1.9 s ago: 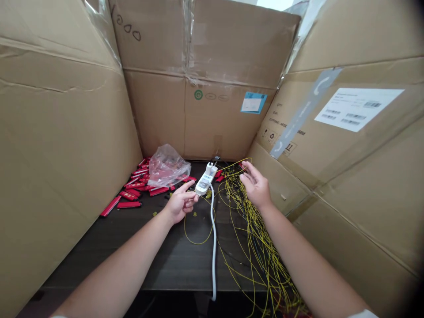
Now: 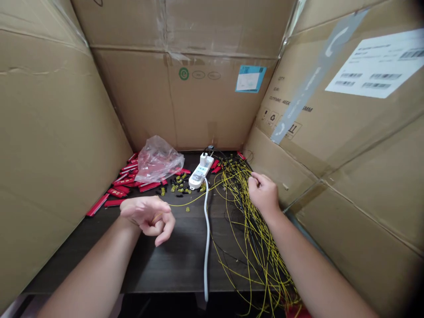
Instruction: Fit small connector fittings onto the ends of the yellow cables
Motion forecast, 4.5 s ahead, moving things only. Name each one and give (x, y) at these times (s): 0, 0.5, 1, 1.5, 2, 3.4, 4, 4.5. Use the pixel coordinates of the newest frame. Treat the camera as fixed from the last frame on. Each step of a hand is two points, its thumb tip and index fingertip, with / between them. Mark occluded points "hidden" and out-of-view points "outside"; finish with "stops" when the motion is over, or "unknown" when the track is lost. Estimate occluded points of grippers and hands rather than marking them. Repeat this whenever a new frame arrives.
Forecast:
thin yellow cable: (207, 192) (207, 185) (200, 181) (193, 178) (197, 177) (202, 172) (211, 169) (211, 170)
left hand: (120, 215)/(167, 218) (113, 183)/(137, 197) (123, 163)/(131, 177) (157, 170)/(158, 169) (167, 182)/(168, 171) (170, 192)/(173, 160) (179, 183)/(184, 172) (182, 183)/(186, 179)

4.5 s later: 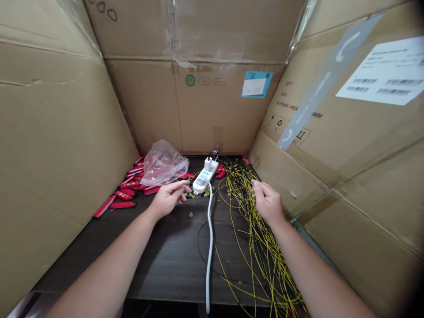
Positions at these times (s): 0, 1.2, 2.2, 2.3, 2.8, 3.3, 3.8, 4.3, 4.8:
thin yellow cable: (215, 175) (182, 162) (136, 191) (122, 181) stops
pile of small yellow and black connectors: (193, 192) (193, 192) (193, 192) (193, 192) (193, 192) (193, 192) (193, 192) (193, 192) (186, 186)
left hand: (186, 188)/(190, 183) (169, 146)/(180, 138) (160, 143)/(148, 138) (167, 143)/(160, 137) (198, 206)/(202, 206) (194, 208)/(193, 195) (180, 236)/(168, 204) unknown
right hand: (255, 185)/(248, 185) (238, 211)/(230, 191) (241, 192)/(236, 187) (243, 191)/(239, 187) (244, 191)/(241, 189) (221, 197)/(220, 189) (205, 187)/(207, 183) (217, 184)/(217, 183) (216, 179)/(216, 179)

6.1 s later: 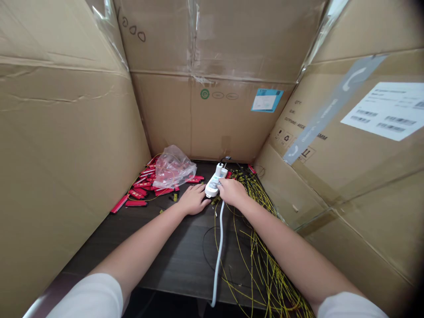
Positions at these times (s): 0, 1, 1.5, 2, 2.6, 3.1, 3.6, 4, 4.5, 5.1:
pile of small yellow and black connectors: (208, 200) (210, 201) (210, 202) (204, 200) (199, 205) stops
left hand: (210, 201)/(210, 192) (210, 206)/(210, 196) (209, 216)/(211, 201) (206, 217)/(212, 209) (184, 209)/(190, 205) (167, 214)/(171, 213) (179, 204)/(181, 198) (181, 201)/(184, 196) (184, 202)/(189, 200) (187, 200)/(194, 198)
right hand: (219, 186)/(220, 186) (219, 186)/(220, 186) (216, 185)/(218, 186) (209, 187)/(210, 186) (211, 187)/(214, 184) (217, 191)/(217, 186) (229, 197)/(227, 193) (231, 200)/(229, 198) stops

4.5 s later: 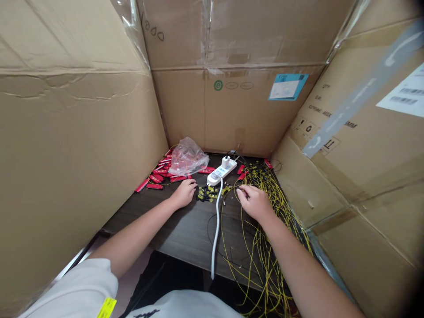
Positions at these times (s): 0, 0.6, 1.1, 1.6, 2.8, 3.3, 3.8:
thin yellow cable: hidden hidden hidden hidden (259, 164) (266, 149) (264, 145)
left hand: (195, 189)/(199, 187) (198, 188)/(204, 186) (196, 169)/(199, 166) (195, 170)/(193, 182) (182, 168)/(190, 184) (185, 168)/(190, 184) (189, 169)/(191, 185)
right hand: (239, 190)/(238, 189) (240, 190)/(238, 190) (243, 188)/(241, 188) (261, 179)/(257, 180) (264, 143)/(261, 149) (273, 111)/(273, 119) (291, 82)/(287, 101)

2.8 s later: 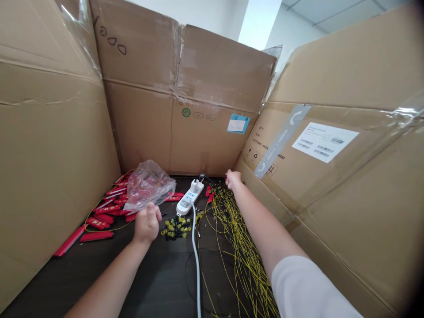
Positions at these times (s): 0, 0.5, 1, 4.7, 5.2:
thin yellow cable: (224, 185) (231, 173) (237, 174) (176, 115) (198, 141)
right hand: (227, 166)/(224, 172) (234, 142)/(233, 147) (254, 127)/(250, 139) (257, 219)/(249, 222) (259, 222)/(247, 221)

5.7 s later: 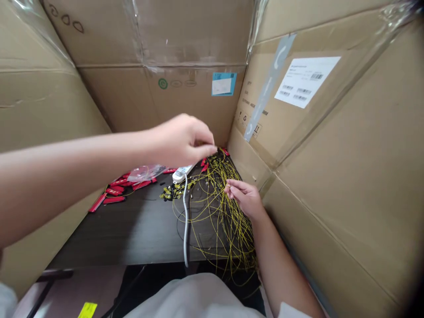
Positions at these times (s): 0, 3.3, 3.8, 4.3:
thin yellow cable: (213, 181) (89, 126) (156, 147) (168, 128)
right hand: (230, 188)/(226, 181) (177, 192)/(181, 196) (181, 132)/(184, 137) (177, 145)/(177, 145)

